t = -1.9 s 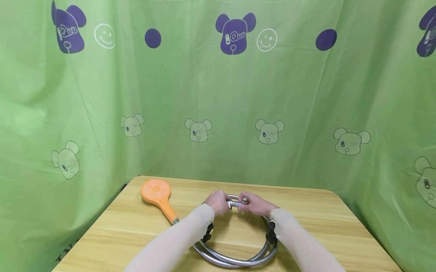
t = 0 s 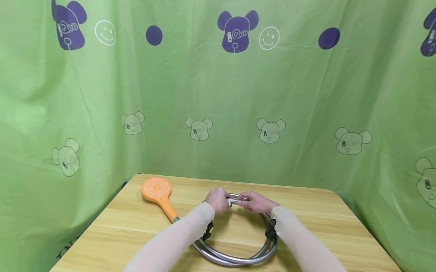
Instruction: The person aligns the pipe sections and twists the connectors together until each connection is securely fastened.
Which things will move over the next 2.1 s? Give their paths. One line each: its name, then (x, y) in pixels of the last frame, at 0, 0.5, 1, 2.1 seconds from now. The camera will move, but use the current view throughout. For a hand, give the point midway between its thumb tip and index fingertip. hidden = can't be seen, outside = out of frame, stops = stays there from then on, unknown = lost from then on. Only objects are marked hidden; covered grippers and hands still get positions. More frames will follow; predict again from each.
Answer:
right hand: (248, 203) (249, 201) (250, 201) (267, 198)

